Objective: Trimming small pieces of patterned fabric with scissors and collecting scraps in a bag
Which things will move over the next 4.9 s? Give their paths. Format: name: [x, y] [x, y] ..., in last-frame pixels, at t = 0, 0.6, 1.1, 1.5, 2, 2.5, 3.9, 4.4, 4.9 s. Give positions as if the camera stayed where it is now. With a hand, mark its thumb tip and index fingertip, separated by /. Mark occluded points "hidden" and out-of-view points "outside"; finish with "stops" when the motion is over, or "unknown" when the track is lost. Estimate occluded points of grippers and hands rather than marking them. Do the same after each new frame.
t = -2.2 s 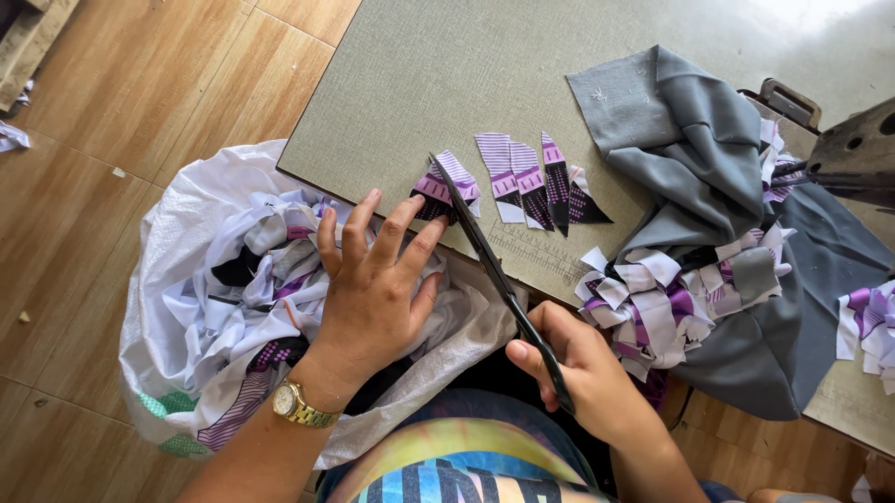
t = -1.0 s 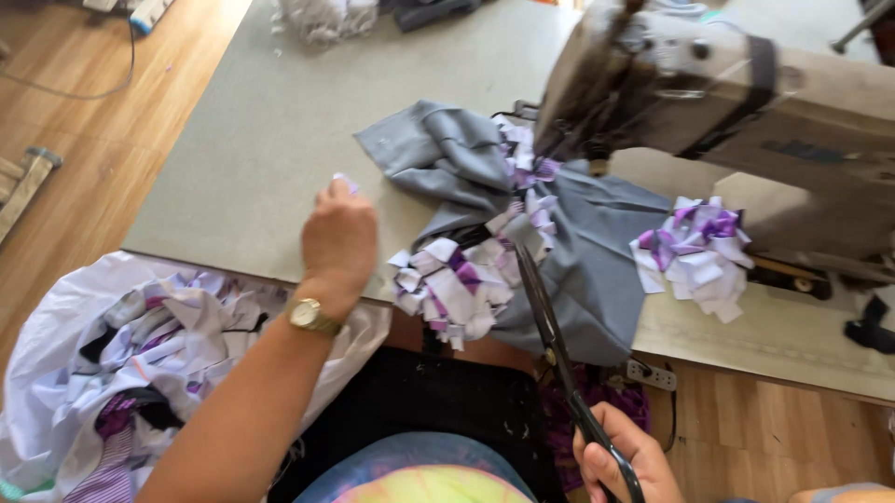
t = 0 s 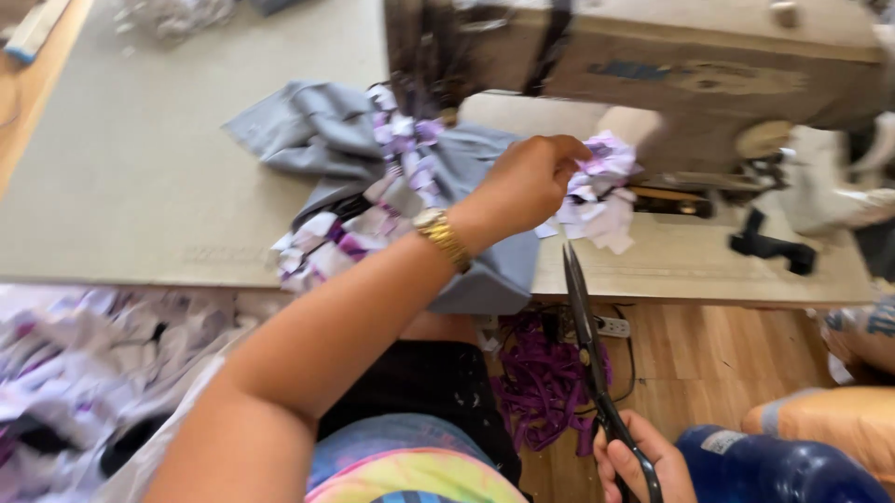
large black scissors: [596, 380] [366, 233] [331, 206] [331, 206] [331, 206] [331, 206] [331, 206] [331, 206] [340, 291]
large white, black and purple fabric piece: hidden outside [10, 415] [28, 418] outside outside [88, 441] outside outside
left hand: [558, 177]/[586, 159] [11, 404]/[5, 386] outside [27, 383]/[12, 382] outside outside [70, 449]/[40, 425] outside outside
right hand: [606, 436]/[599, 451] [469, 269]/[488, 245] [496, 253]/[498, 217] [225, 362]/[220, 330] [88, 308]/[89, 295] [54, 380]/[45, 369] unknown

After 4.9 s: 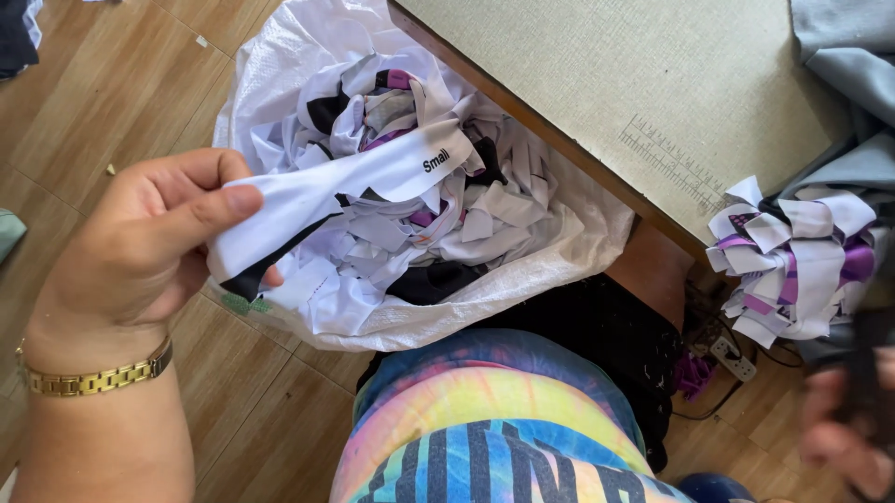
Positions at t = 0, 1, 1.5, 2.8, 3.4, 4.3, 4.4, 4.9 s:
large black scissors: [870, 349] [454, 293] outside outside hidden outside outside outside
large white, black and purple fabric piece: [294, 217] [274, 280] [511, 142] outside outside [585, 46] [583, 50] [602, 48]
left hand: [254, 192]/[243, 224] [247, 230]/[211, 275] [570, 3]/[553, 33] [665, 20]/outside [561, 111]/[610, 41] [622, 113]/outside [618, 120]/outside [647, 58]/outside
right hand: [835, 428]/[827, 380] [518, 370]/[507, 359] [779, 452]/[755, 332] [763, 347]/[722, 343] [852, 391]/[766, 361] [716, 369]/[672, 362] [711, 365]/[668, 354] [723, 358]/[665, 344]

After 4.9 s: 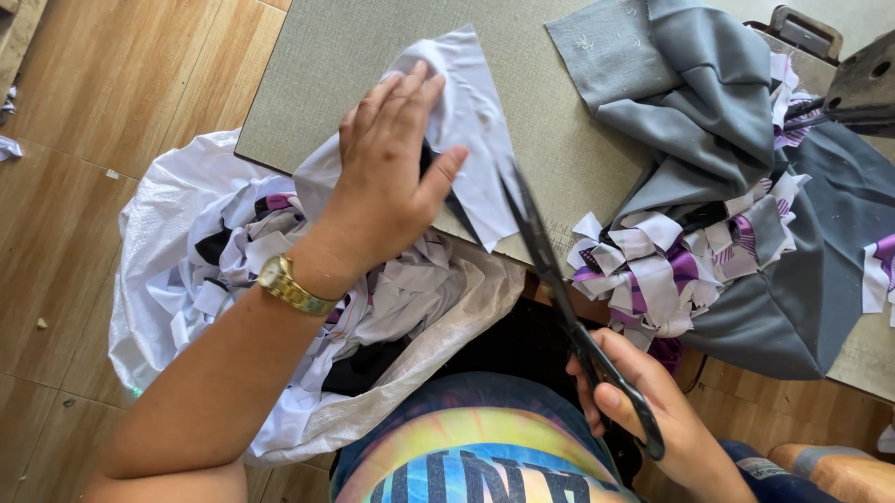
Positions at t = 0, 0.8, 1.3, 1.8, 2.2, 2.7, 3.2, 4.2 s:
large black scissors: [564, 305] [592, 285] [593, 274] [592, 290] [614, 320] [594, 295] [564, 292] [538, 254]
large white, black and purple fabric piece: [427, 147] [439, 136] [427, 151] [453, 147] [436, 94] [429, 146] [415, 160] [398, 160]
left hand: [461, 149]/[440, 81] [383, 117]/[381, 80] [292, 179]/[300, 147] [389, 150]/[415, 144] [434, 147]/[408, 54] [438, 183]/[442, 131] [432, 203]/[417, 129] [435, 210]/[417, 137]
right hand: [601, 385]/[568, 374] [623, 339]/[591, 347] [630, 329]/[597, 348] [629, 349]/[593, 361] [660, 398]/[607, 395] [623, 359]/[585, 363] [587, 360]/[566, 363] [544, 313]/[556, 328]

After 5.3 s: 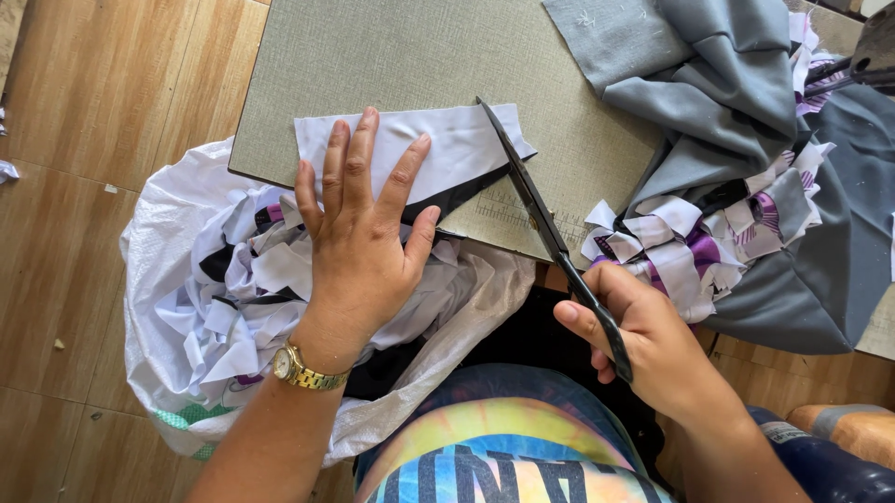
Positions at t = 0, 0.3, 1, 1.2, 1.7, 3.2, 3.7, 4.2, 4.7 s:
large black scissors: [554, 245] [585, 270] [534, 260] [535, 260] [521, 231] [515, 276] [495, 244] [539, 223] [534, 309]
large white, black and purple fabric piece: [406, 165] [406, 165] [406, 165] [406, 165] [406, 165] [406, 165] [406, 165] [368, 165] [379, 153]
left hand: [436, 212]/[427, 142] [431, 202]/[417, 132] [436, 204]/[420, 132] [436, 204]/[420, 132] [435, 204]/[419, 132] [418, 199]/[392, 131] [418, 200]/[392, 129] [404, 199]/[400, 130] [432, 189]/[405, 111]
right hand: [561, 308]/[586, 320] [609, 341]/[599, 345] [550, 333]/[557, 336] [543, 334]/[565, 339] [529, 297]/[558, 310] [526, 341]/[541, 343] [500, 313]/[534, 320] [540, 290]/[562, 297] [562, 388]/[575, 388]

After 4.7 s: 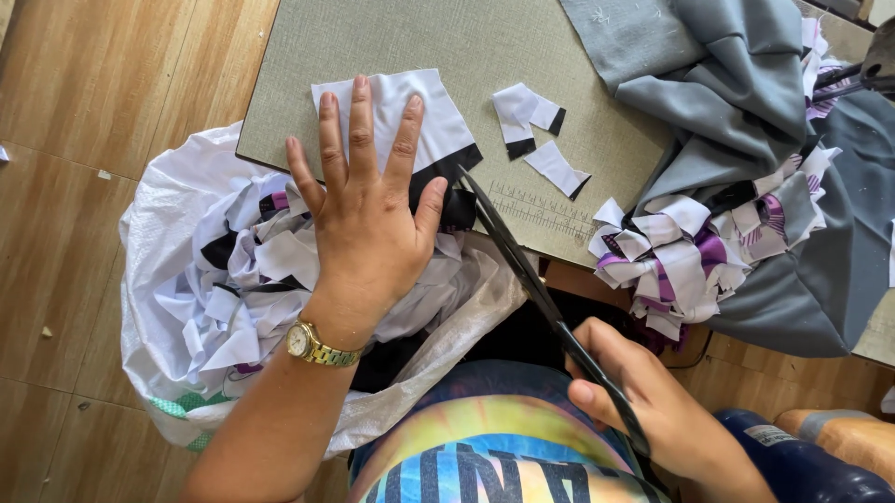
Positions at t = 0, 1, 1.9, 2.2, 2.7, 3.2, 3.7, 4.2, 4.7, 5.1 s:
large black scissors: [543, 303] [498, 247] [496, 241] [489, 217] [553, 269] [556, 306] [553, 302] [551, 309] [522, 288] [530, 289]
large white, black and purple fabric piece: [396, 140] [399, 142] [399, 142] [399, 142] [396, 140] [392, 139] [392, 147] [404, 149] [396, 171] [411, 184]
bent white strip with black end: hidden hidden [448, 117] [448, 117] [486, 114] stops
left hand: [444, 179]/[421, 99] [449, 190]/[382, 93] [450, 198]/[377, 94] [450, 200]/[375, 94] [415, 175]/[412, 101] [434, 200]/[419, 100] [419, 216]/[393, 88] [408, 210]/[420, 112] [359, 237]/[306, 209] [363, 200]/[344, 221]
right hand: [571, 382]/[582, 383] [496, 316]/[536, 321] [501, 310]/[543, 313] [486, 279]/[531, 287] [575, 340]/[578, 346] [582, 391]/[585, 393] [583, 378]/[578, 378] [588, 393]/[590, 393] [538, 357]/[562, 357] [545, 356]/[571, 363]

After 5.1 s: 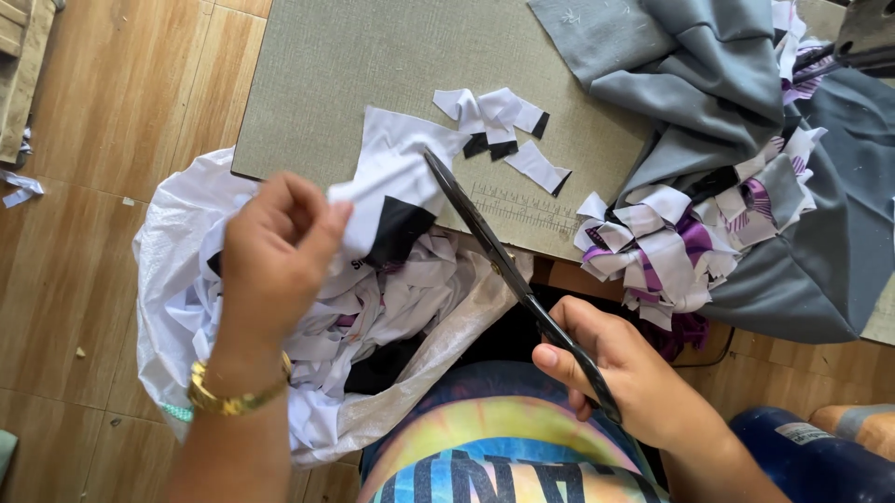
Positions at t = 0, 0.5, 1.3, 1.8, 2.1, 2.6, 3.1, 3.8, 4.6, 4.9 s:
large black scissors: [517, 285] [496, 275] [475, 295] [473, 298] [463, 289] [461, 282] [436, 256] [413, 223] [408, 208] [417, 243]
large white, black and purple fabric piece: [392, 189] [367, 147] [338, 142] stops
left hand: [349, 207]/[330, 227] [320, 121]/[307, 105] [369, 197]/[324, 114] [365, 210]/[320, 111] [375, 207]/[315, 111] [378, 206]/[312, 110] [377, 204]/[310, 112] [376, 201]/[313, 112] [376, 204]/[313, 110] [350, 204]/[277, 92]
right hand: [533, 350]/[562, 357] [520, 339]/[536, 357] [500, 366]/[516, 367] [500, 375]/[510, 372] [480, 362]/[492, 357] [476, 354]/[500, 354] [447, 320]/[477, 328] [418, 280]/[451, 293] [408, 257]/[437, 282] [423, 301]/[454, 312]

